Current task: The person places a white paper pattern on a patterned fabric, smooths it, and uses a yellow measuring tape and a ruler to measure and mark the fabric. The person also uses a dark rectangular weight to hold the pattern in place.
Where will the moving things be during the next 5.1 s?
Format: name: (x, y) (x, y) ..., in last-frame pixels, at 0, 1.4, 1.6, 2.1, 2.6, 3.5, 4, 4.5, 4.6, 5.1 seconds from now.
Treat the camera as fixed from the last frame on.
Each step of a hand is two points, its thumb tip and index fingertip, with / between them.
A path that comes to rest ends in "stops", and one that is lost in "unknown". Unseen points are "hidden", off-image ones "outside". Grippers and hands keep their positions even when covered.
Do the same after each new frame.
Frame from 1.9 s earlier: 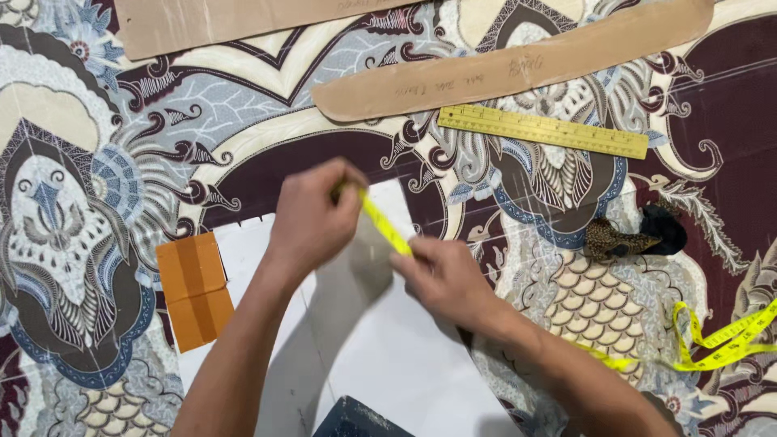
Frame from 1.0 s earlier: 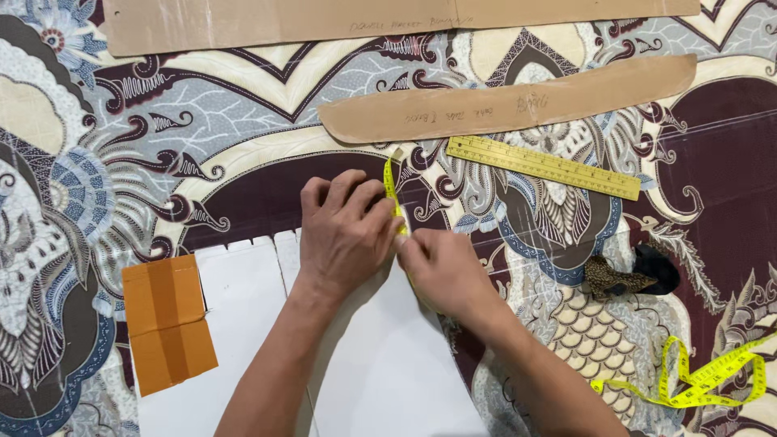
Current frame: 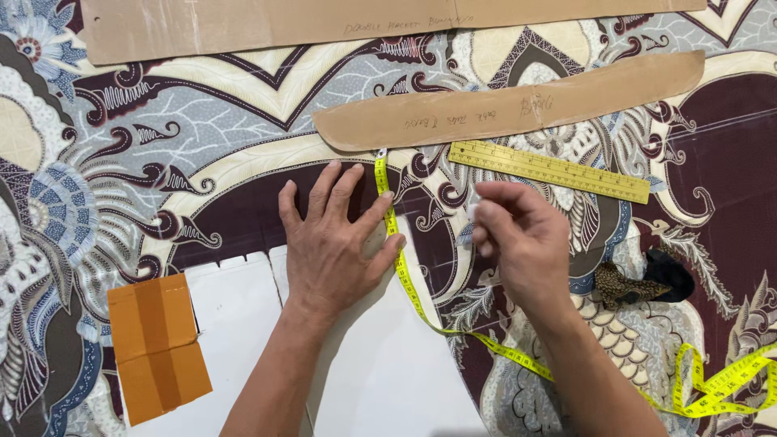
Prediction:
yellow measuring tape: (510, 353) (524, 339) (506, 387) (453, 393) (454, 388) (411, 377) (425, 360) (472, 362) stops
yellow ruler: (549, 171) (549, 171) (549, 171) (549, 171) (549, 171) (549, 171) (549, 171) (549, 178) (545, 179) (270, 262)
left hand: (399, 241)/(388, 204) (365, 265)/(355, 231) (271, 301)/(257, 275) (210, 334)/(193, 315) (208, 335)/(190, 302) (210, 333)/(190, 297) (165, 331)/(161, 321) (328, 361)/(319, 330) (318, 365)/(313, 334) (152, 331)/(155, 302)
right hand: (482, 206)/(476, 188) (388, 324)/(381, 315) (319, 379)/(311, 371) outside outside (201, 315)/(186, 303) (409, 244)/(395, 239) (554, 202)/(568, 183) (550, 199)/(563, 187) (317, 233)/(323, 216)

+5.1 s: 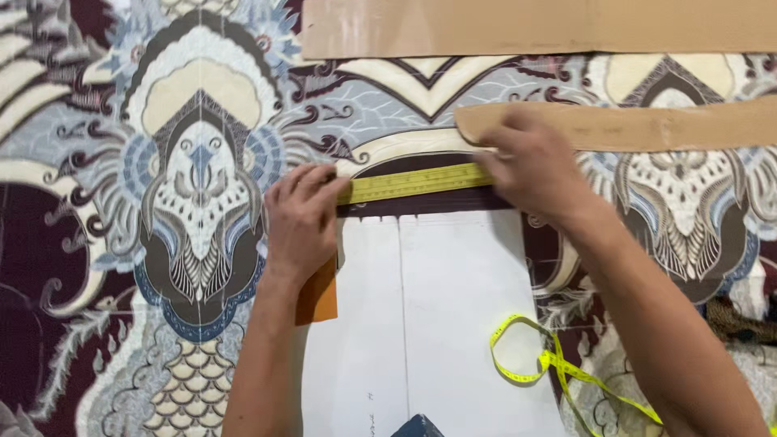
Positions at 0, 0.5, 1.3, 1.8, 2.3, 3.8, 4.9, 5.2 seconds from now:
yellow ruler: (419, 182) (432, 172) (433, 171) (438, 173) (441, 169) (407, 184) (435, 173) (438, 170)
left hand: (332, 199)/(344, 175) (335, 192)/(351, 170) (334, 178)/(339, 164) (341, 184)/(346, 171) (389, 180)/(345, 186) (380, 182)/(348, 100) (407, 181)/(361, 76) (407, 179)/(362, 78)
right hand: (477, 155)/(483, 145) (531, 166)/(534, 156) (534, 167)/(541, 162) (530, 171)/(536, 168) (526, 170)/(537, 171) (326, 216)/(303, 192) (449, 201)/(438, 187) (490, 190)/(485, 180)

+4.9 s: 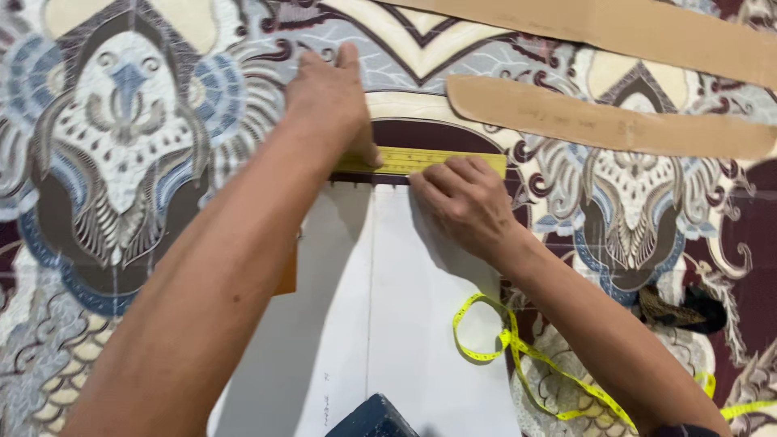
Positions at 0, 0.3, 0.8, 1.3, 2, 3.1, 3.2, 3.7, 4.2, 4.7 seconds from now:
yellow ruler: (413, 161) (412, 158) (414, 149) (476, 150) (506, 198) (283, 121) (280, 119) (279, 118) (292, 115) (286, 115)
left hand: (378, 167)/(332, 39) (378, 164)/(331, 40) (383, 156)/(333, 78) (354, 210)/(329, 186) (298, 328)/(289, 307) (217, 145)/(208, 119) (218, 144)/(210, 117) (218, 141)/(210, 108) (223, 137)/(216, 103) (230, 144)/(221, 103)
right hand: (426, 192)/(417, 177) (466, 184)/(464, 173) (529, 178)/(523, 166) (551, 170)/(562, 168) (581, 279)/(571, 278) (394, 127)/(398, 108) (395, 129)/(400, 109) (397, 130)/(402, 113) (409, 124)/(413, 111) (403, 119)/(405, 104)

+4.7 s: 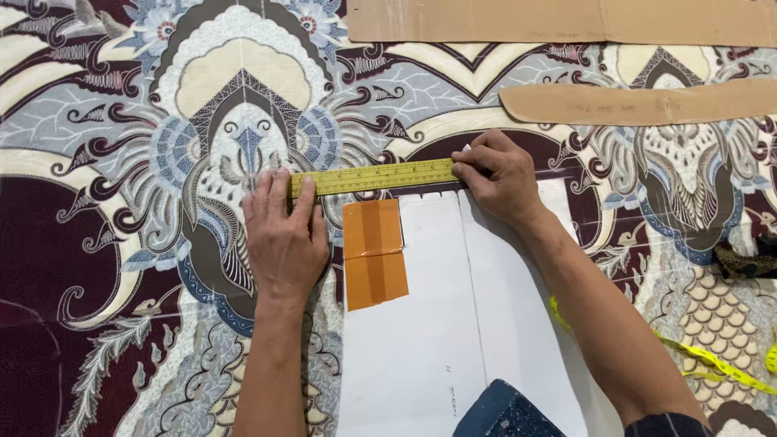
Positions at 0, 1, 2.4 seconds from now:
yellow ruler: (370, 177) (336, 185) (295, 172)
small white tailor's chalk: (466, 148) hidden (372, 174)
left hand: (318, 208)/(309, 177) (309, 221)/(297, 188) (393, 254)/(379, 244)
right hand: (456, 166)/(456, 155) (331, 205)/(323, 200) (386, 179)/(383, 168)

